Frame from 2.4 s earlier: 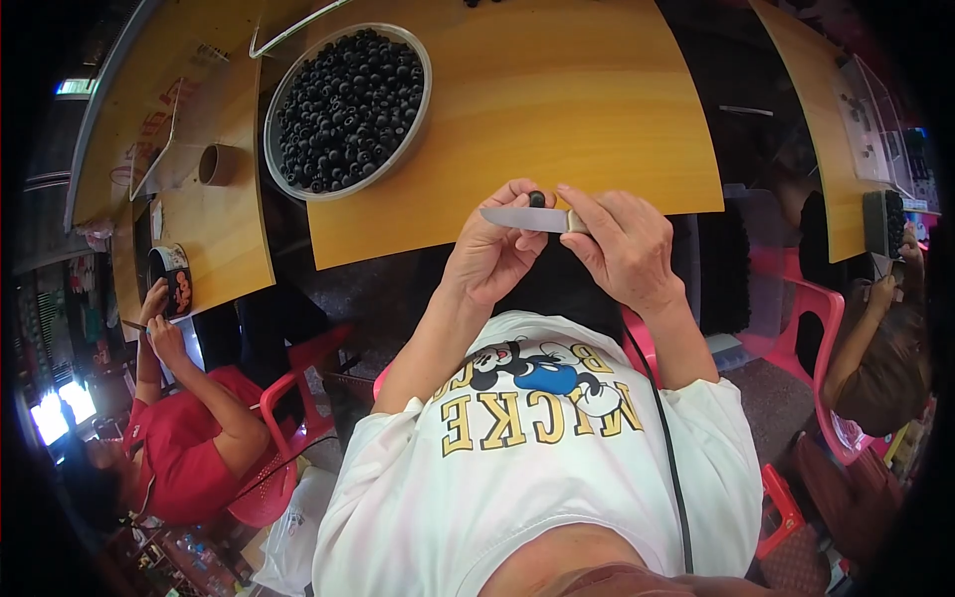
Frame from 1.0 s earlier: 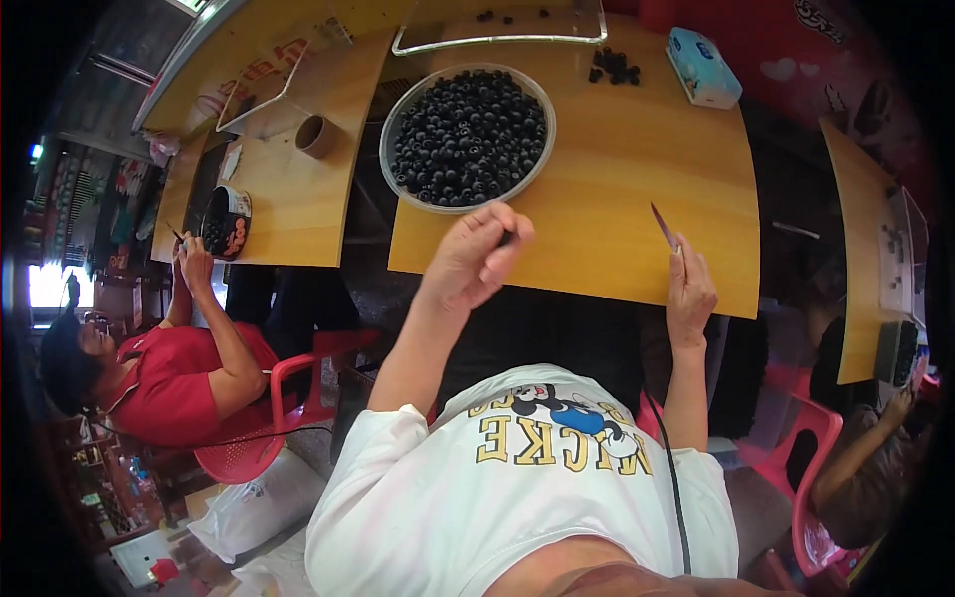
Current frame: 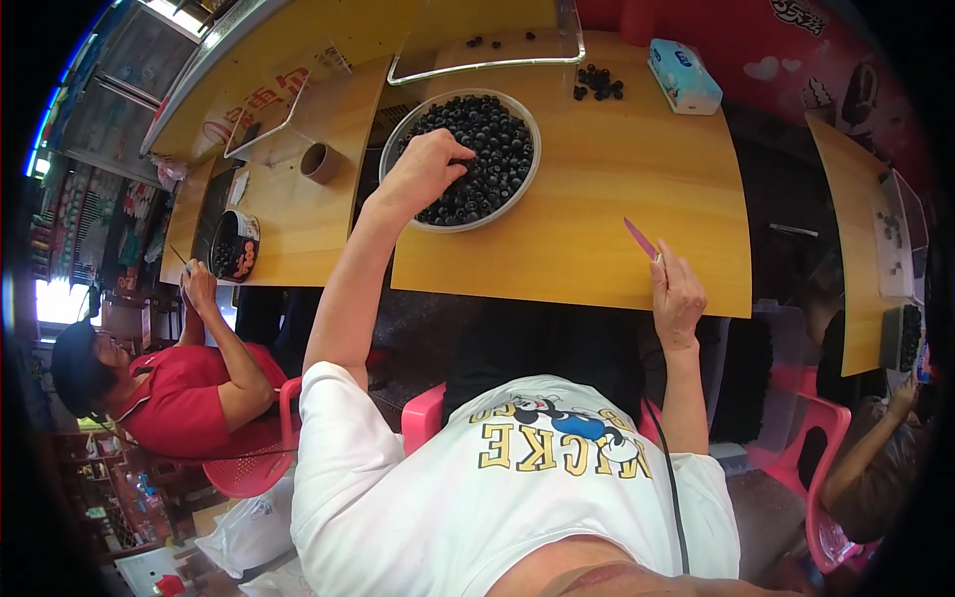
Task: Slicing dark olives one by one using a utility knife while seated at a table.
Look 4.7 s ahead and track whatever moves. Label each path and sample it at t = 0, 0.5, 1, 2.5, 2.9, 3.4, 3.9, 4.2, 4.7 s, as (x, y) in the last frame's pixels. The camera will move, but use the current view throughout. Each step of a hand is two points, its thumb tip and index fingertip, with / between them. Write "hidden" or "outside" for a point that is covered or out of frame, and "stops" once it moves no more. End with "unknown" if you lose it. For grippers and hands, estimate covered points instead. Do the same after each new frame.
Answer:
small knife with pale handle: (652, 251) (674, 248) (619, 262) (606, 280) (686, 244) (670, 242) stops
dark olive: hidden (502, 164) (611, 249) (597, 263) (587, 268) (573, 261) hidden hidden hidden
left hand: (461, 170)/(471, 153) (494, 174)/(504, 161) (592, 246)/(601, 243) (580, 260)/(593, 260) (574, 262)/(588, 260) (555, 243)/(572, 238) (444, 2)/(446, 7) (476, 31)/(481, 24) (515, 108)/(516, 95)
right hand: (655, 261)/(663, 242) (664, 256)/(668, 239) (617, 265)/(622, 242) (616, 295)/(624, 264) (689, 258)/(693, 241) (674, 255)/(681, 239) stops

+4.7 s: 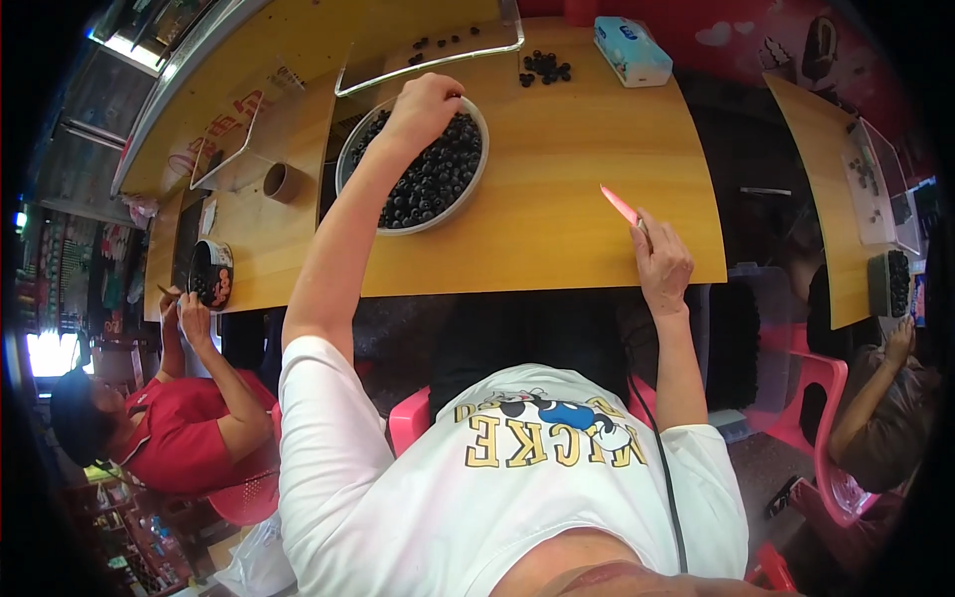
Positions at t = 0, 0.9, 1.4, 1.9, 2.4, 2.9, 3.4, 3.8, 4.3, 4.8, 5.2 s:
small knife with pale handle: (631, 216) (559, 249) (560, 281) (563, 297) (558, 277) (562, 280) (629, 222) (626, 233) (619, 233) (635, 242) (560, 291)
dark olive: hidden (554, 238) (558, 240) (560, 255) (555, 260) (554, 265) (540, 264) (443, 219) hidden hidden hidden
dark olive: hidden hidden hidden hidden hidden hidden hidden hidden hidden (541, 200) (559, 247)
left hand: (462, 104)/(463, 92) (542, 235)/(548, 217) (547, 240)/(561, 231) (549, 251)/(561, 244) (539, 255)/(547, 251) (541, 267)/(542, 262) (530, 260)/(543, 252) (430, 199)/(444, 193) (456, 155)/(440, 143) (529, 206)/(547, 186) (548, 246)/(556, 234)
right hand: (637, 226)/(644, 211) (565, 251)/(551, 231) (572, 256)/(565, 244) (575, 270)/(565, 253) (567, 290)/(579, 262) (573, 294)/(582, 265) (639, 236)/(644, 221) (629, 240)/(636, 226) (623, 241)/(631, 227) (623, 244)/(622, 224) (572, 260)/(565, 241)

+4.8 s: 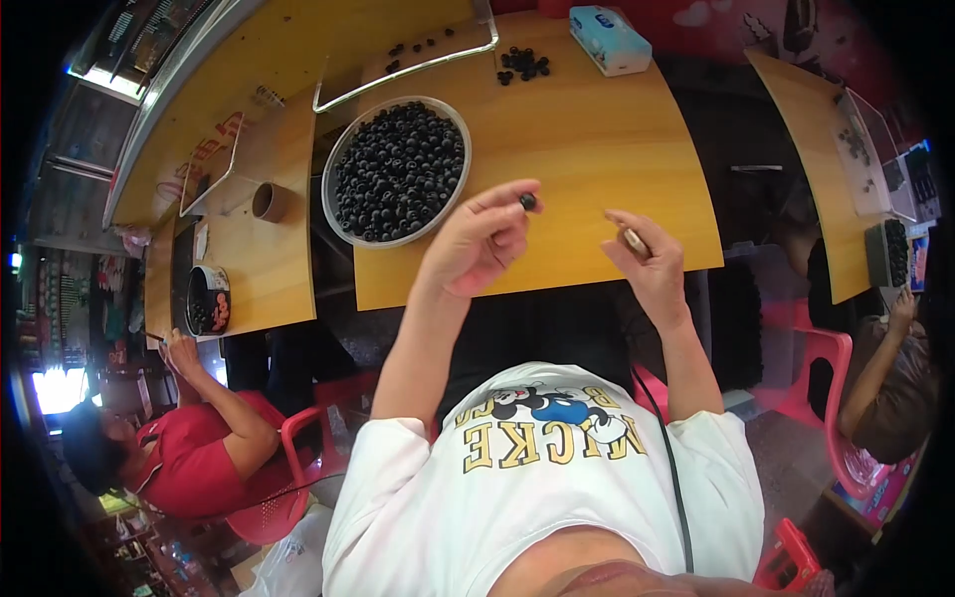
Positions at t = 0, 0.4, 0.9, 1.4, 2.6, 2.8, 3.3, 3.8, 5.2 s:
small knife with pale handle: (627, 233) (553, 291) (546, 260) (549, 262) (624, 197) (620, 198) (620, 197) (559, 240) (556, 257)
dark olive: (527, 200) (549, 246) (537, 242) (543, 245) hidden hidden hidden hidden hidden
dark olive: hidden hidden hidden hidden hidden hidden (430, 158) (550, 226) (547, 242)
left hand: (515, 207)/(532, 185) (537, 246)/(545, 233) (523, 237)/(534, 228) (525, 243)/(533, 239) (391, 189)/(400, 183) (406, 163)/(395, 174) (419, 146)/(433, 157) (536, 221)/(541, 228) (528, 245)/(540, 236)
right hand: (614, 236)/(612, 216) (563, 258)/(553, 240) (555, 285)/(571, 249) (561, 275)/(570, 241) (633, 210)/(635, 197) (628, 208)/(631, 195) (629, 206)/(631, 192) (566, 241)/(558, 216) (565, 270)/(576, 245)

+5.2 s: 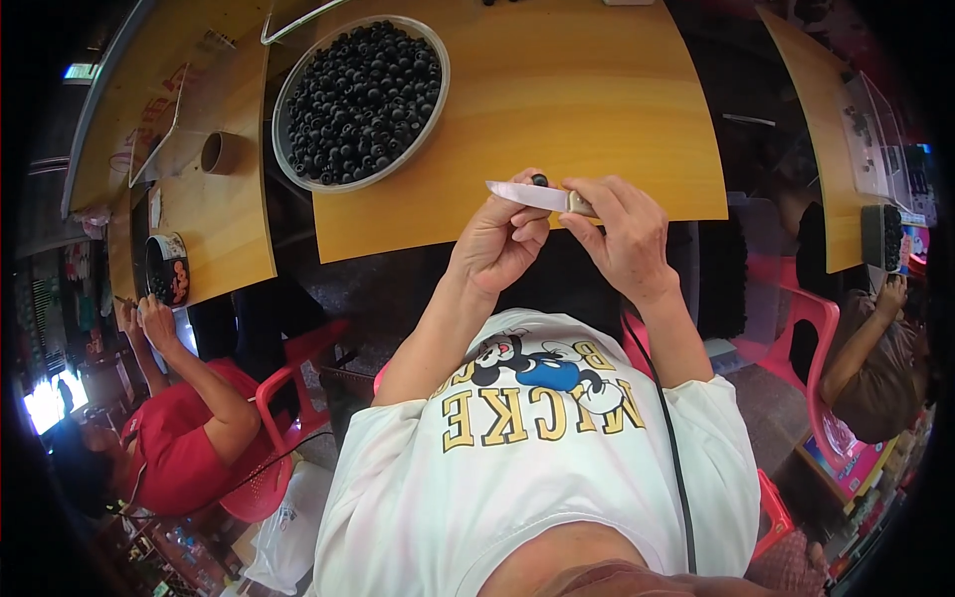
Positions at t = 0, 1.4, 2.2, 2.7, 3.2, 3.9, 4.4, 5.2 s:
small knife with pale handle: (552, 200) (559, 217) (549, 225) (545, 208) (603, 149) (617, 145) (615, 151) (657, 132)
dark olive: (539, 181) (535, 190) (544, 188) (541, 191) (538, 211) hidden hidden hidden
left hand: (517, 184)/(530, 174) (517, 185)/(529, 180) (527, 187)/(531, 188) (523, 193)/(531, 187) (523, 210)/(535, 198) outside (361, 16)/(360, 23) (374, 127)/(365, 110)
right hand: (563, 215)/(575, 187) (564, 219)/(567, 191) (558, 212)/(564, 194) (558, 223)/(573, 194) (617, 167)/(626, 154) (628, 157)/(630, 148) (622, 161)/(627, 154) (664, 149)/(646, 141)

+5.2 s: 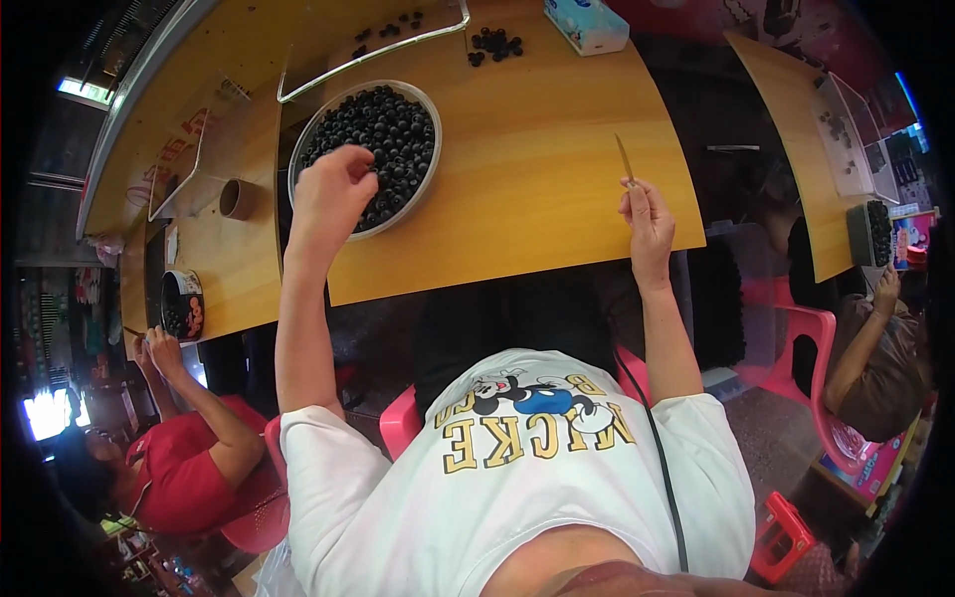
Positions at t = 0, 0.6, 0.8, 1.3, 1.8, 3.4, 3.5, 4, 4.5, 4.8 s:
small knife with pale handle: (630, 172) (553, 252) (549, 274) (541, 252) (541, 246) (595, 194) (595, 194) (597, 199) (544, 282) (551, 282)
dark olive: hidden (545, 221) (544, 225) (525, 225) (529, 230) hidden hidden hidden hidden hidden
dark olive: hidden hidden hidden hidden hidden hidden hidden (417, 186) (539, 236) (533, 239)
left hand: (379, 182)/(371, 167) (529, 225)/(534, 206) (534, 230)/(541, 214) (508, 223)/(520, 215) (510, 232)/(525, 220) (376, 176)/(379, 161) (373, 174)/(372, 158) (406, 186)/(417, 176) (520, 232)/(534, 225) (515, 239)/(529, 228)
right hand: (637, 187)/(622, 182) (562, 232)/(551, 208) (561, 241)/(551, 223) (549, 265)/(561, 235) (551, 259)/(564, 231) (605, 203)/(610, 194) (604, 202)/(609, 194) (595, 214)/(598, 199) (551, 250)/(547, 231) (552, 265)/(560, 244)

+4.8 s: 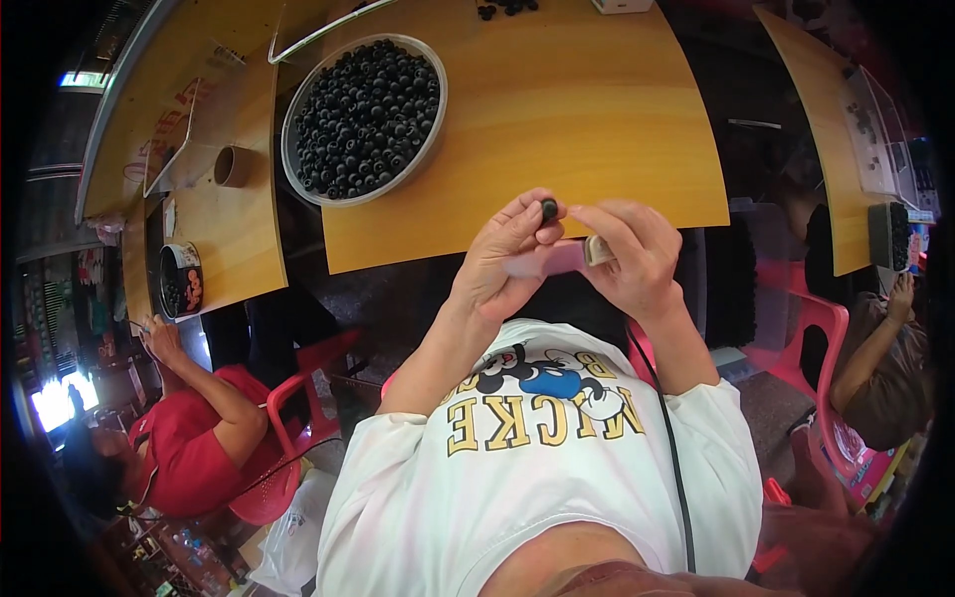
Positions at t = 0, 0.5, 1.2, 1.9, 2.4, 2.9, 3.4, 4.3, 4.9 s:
small knife with pale handle: (567, 257) (553, 233) (634, 161) (615, 157) (607, 158) (613, 181) (562, 204) (546, 225) (560, 219)
dark olive: (548, 207) (544, 212) (545, 228) (403, 187) hidden hidden hidden hidden hidden
dark olive: hidden hidden hidden hidden hidden (500, 152) (516, 172) (540, 203) (540, 203)
left hand: (528, 207)/(544, 195) (523, 204)/(541, 198) (526, 222)/(532, 217) (390, 178)/(400, 168) (386, 128)/(386, 110) (478, 153)/(497, 153) (536, 196)/(542, 193) (519, 201)/(530, 195) (521, 209)/(526, 198)
right hand: (568, 237)/(578, 215) (563, 250)/(581, 215) (635, 182)/(642, 167) (625, 168)/(628, 159) (617, 168)/(622, 160) (593, 184)/(590, 164) (569, 209)/(566, 185) (557, 240)/(573, 210) (570, 233)/(584, 207)

